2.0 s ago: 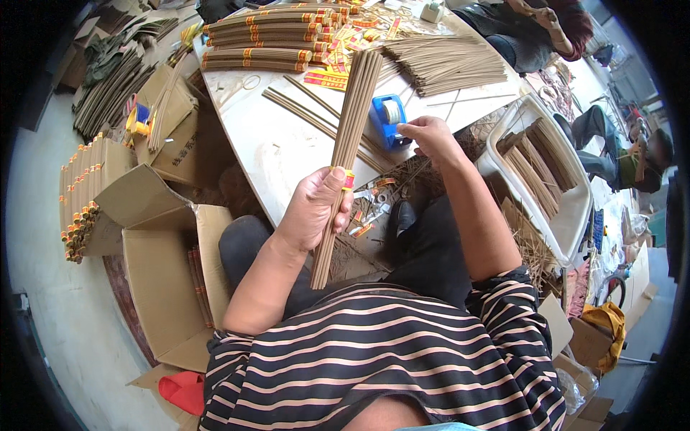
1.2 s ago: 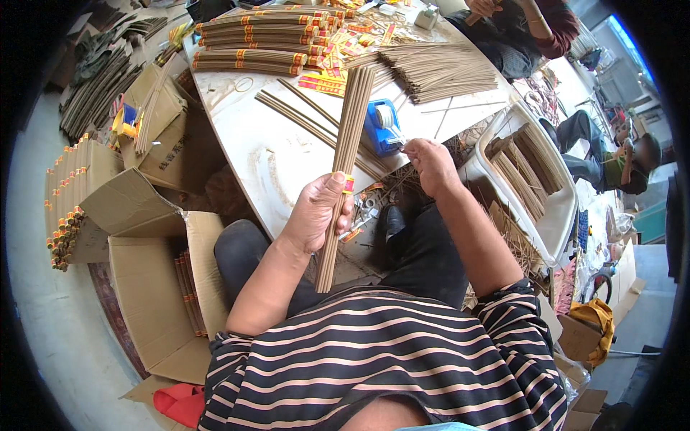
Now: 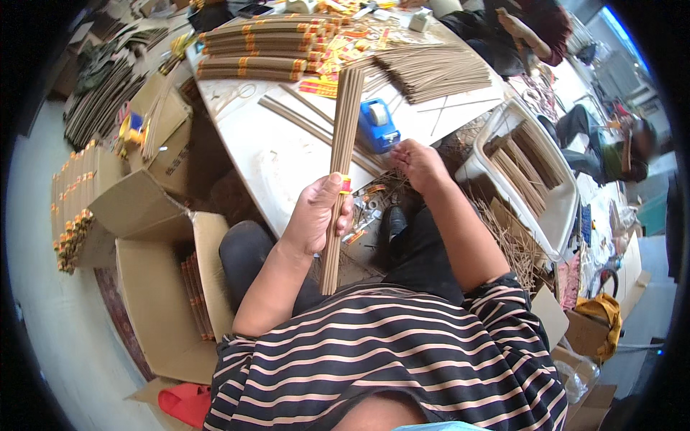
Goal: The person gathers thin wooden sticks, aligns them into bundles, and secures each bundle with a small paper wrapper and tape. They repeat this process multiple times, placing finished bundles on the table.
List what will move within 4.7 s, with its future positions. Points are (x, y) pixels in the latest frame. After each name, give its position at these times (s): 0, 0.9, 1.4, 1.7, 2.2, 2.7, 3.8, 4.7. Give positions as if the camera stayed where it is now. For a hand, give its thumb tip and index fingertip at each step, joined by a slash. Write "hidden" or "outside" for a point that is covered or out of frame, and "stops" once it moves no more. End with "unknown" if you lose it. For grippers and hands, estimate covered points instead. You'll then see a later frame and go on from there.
bundle of thin wooden sticks: (341, 181) (337, 209) (337, 209) (337, 209) (338, 210) (337, 212) (346, 213) (345, 213)
left hand: (333, 175)/(348, 189) (353, 225)/(350, 215) (359, 226)/(352, 216) (359, 225)/(352, 215) (358, 227)/(353, 218) (355, 229)/(353, 218) (334, 222)/(357, 212) (328, 226)/(362, 197)
right hand: (399, 143)/(397, 148) (354, 237)/(359, 230) (353, 228)/(360, 219) (352, 226)/(362, 216) (355, 224)/(367, 213) (357, 225)/(365, 215) (357, 235)/(364, 213) (358, 240)/(350, 220)

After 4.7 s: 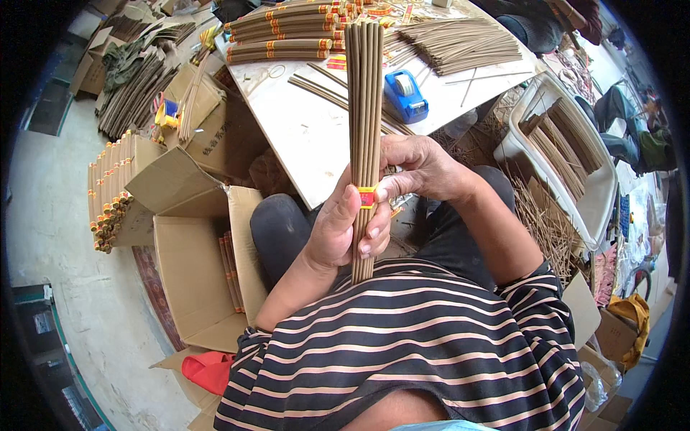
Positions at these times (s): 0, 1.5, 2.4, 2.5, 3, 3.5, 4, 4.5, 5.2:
bundle of thin wooden sticks: (364, 172) (287, 133) (322, 184) (325, 191) (329, 199) (329, 186) (295, 104) (295, 92) (307, 120)
left hand: (346, 184)/(382, 158) (299, 143)/(303, 133) (227, 87)/(247, 106) (224, 93)/(243, 114) (256, 103)/(262, 125) (252, 91)/(249, 78) (317, 54)/(268, 29) (315, 47)/(302, 68) (352, 69)/(327, 87)
right hand: (378, 200)/(372, 182) (351, 202)/(360, 181) (321, 213)/(334, 204) (322, 225)/(335, 216) (320, 229)/(330, 218) (317, 207)/(329, 200) (299, 154)/(297, 128) (294, 136)/(292, 121) (296, 189)/(293, 173)

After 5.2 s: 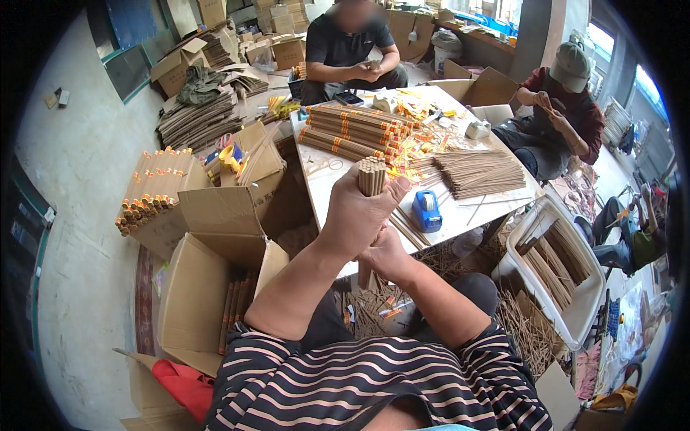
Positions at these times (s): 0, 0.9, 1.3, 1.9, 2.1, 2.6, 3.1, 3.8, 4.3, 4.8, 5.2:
bundle of thin wooden sticks: (370, 205) (352, 345) (363, 328) (357, 275) (345, 266) (345, 270) (353, 298) (359, 309) (361, 307) stops
red and yellow paper wrapper: hidden hidden hidden (387, 175) (388, 177) (382, 165) (374, 286) (374, 293) stops
left hand: (407, 182)/(390, 189) (392, 293)/(399, 309) (379, 299)/(386, 317) (362, 260)/(369, 281) (350, 253)/(358, 273) (350, 257)/(359, 276) (362, 281)/(368, 298) (369, 293)/(379, 300) (367, 286)/(381, 303) (367, 288)/(379, 308) (370, 288)/(381, 303)
right hand: (343, 249)/(343, 239) (391, 279)/(391, 284) (388, 308)/(378, 296) (395, 183)/(399, 180) (393, 187)/(398, 180) (385, 170)/(388, 170) (383, 290)/(381, 296) (376, 297)/(381, 306) (377, 292)/(383, 306) (379, 297)/(388, 309) (380, 295)/(393, 292)

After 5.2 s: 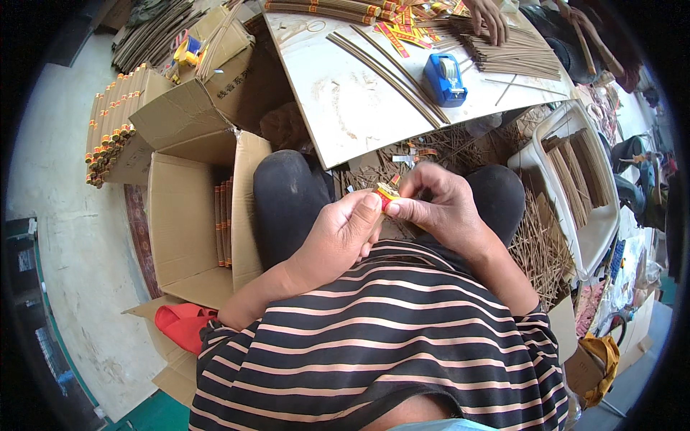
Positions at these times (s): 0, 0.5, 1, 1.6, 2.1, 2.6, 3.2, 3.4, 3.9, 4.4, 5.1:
bundle of thin wooden sticks: (369, 220) (384, 220) (400, 231) (401, 249) (393, 257) (393, 261) (375, 223) (372, 225) (362, 246) (374, 232) (363, 208)
red and yellow paper wrapper: (386, 199) (400, 203) (418, 224) (417, 229) (422, 242) (423, 256) (392, 203) (388, 202) (390, 208) (395, 205) (388, 185)
left hand: (374, 196)/(389, 210) (392, 214)/(386, 188) (413, 232)/(405, 179) (423, 232)/(405, 187) (400, 223)/(404, 191) (419, 227)/(438, 218) (391, 210)/(387, 197) (385, 207)/(388, 199) (377, 199)/(396, 206) (397, 203)/(403, 220) (388, 183)/(392, 194)
right hand: (389, 204)/(406, 196) (402, 218)/(402, 214) (419, 244)/(412, 230) (424, 240)/(414, 228) (423, 250)/(412, 235) (433, 261)/(417, 250) (394, 225)/(404, 215) (398, 216)/(403, 215) (395, 219)/(394, 196) (398, 228)/(403, 203) (451, 85)/(454, 89)

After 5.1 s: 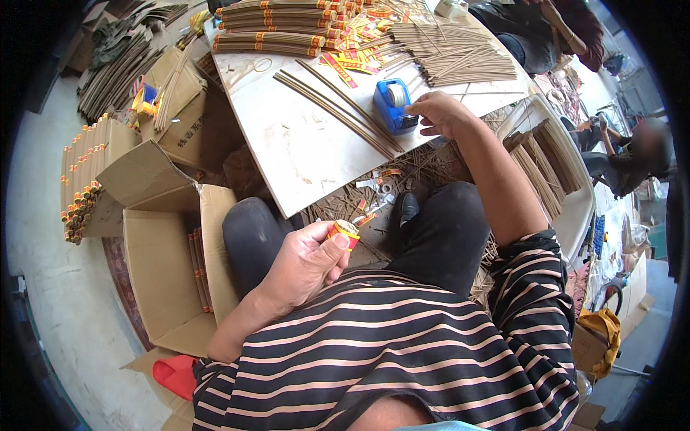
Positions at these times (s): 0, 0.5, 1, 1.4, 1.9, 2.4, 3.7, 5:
bundle of thin wooden sticks: (323, 261) (317, 272) (315, 273) (316, 273) (318, 274) (309, 282) (315, 270) (321, 282)
blue tape dispenser: (395, 106) (391, 103) (387, 107) (387, 106) (384, 109) (378, 107) stops
red and yellow paper wrapper: (345, 235) (342, 232) (340, 232) (340, 232) (342, 233) (330, 232) (333, 238) (338, 243)
left hand: (344, 235)/(351, 240) (337, 230)/(350, 239) (335, 231)/(344, 238) (338, 230)/(345, 236) (339, 229)/(347, 237) (331, 231)/(340, 239) (347, 254)/(348, 242) (326, 238)/(346, 222)
right hand: (403, 109)/(408, 112) (410, 115)/(409, 116) (407, 119)/(409, 125) (410, 119)/(412, 124) (408, 117)/(407, 121) (418, 125)/(415, 129) (343, 251)/(357, 243) (348, 257)/(355, 234)

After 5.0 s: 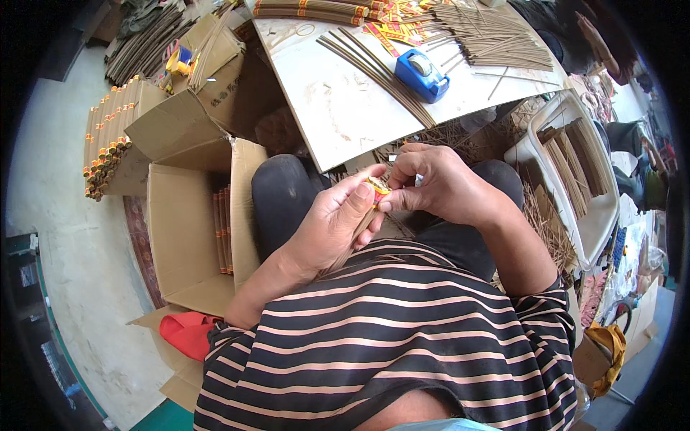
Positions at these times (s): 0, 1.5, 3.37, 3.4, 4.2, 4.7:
bundle of thin wooden sticks: (354, 232) (347, 242) (335, 128) (336, 128) (355, 148) (361, 150)
red and yellow paper wrapper: (376, 193) (369, 204) (422, 226) (424, 220) (423, 237) (416, 256)
left hand: (366, 182)/(385, 175) (356, 186)/(389, 156) (236, 14)/(246, 34) (243, 14)/(250, 35) (287, 19)/(294, 57) (372, 77)/(345, 50)
right hand: (385, 207)/(393, 186) (381, 196)/(377, 188) (322, 160)/(340, 165) (323, 158)/(340, 159) (337, 183)/(346, 173) (331, 180)/(334, 159)

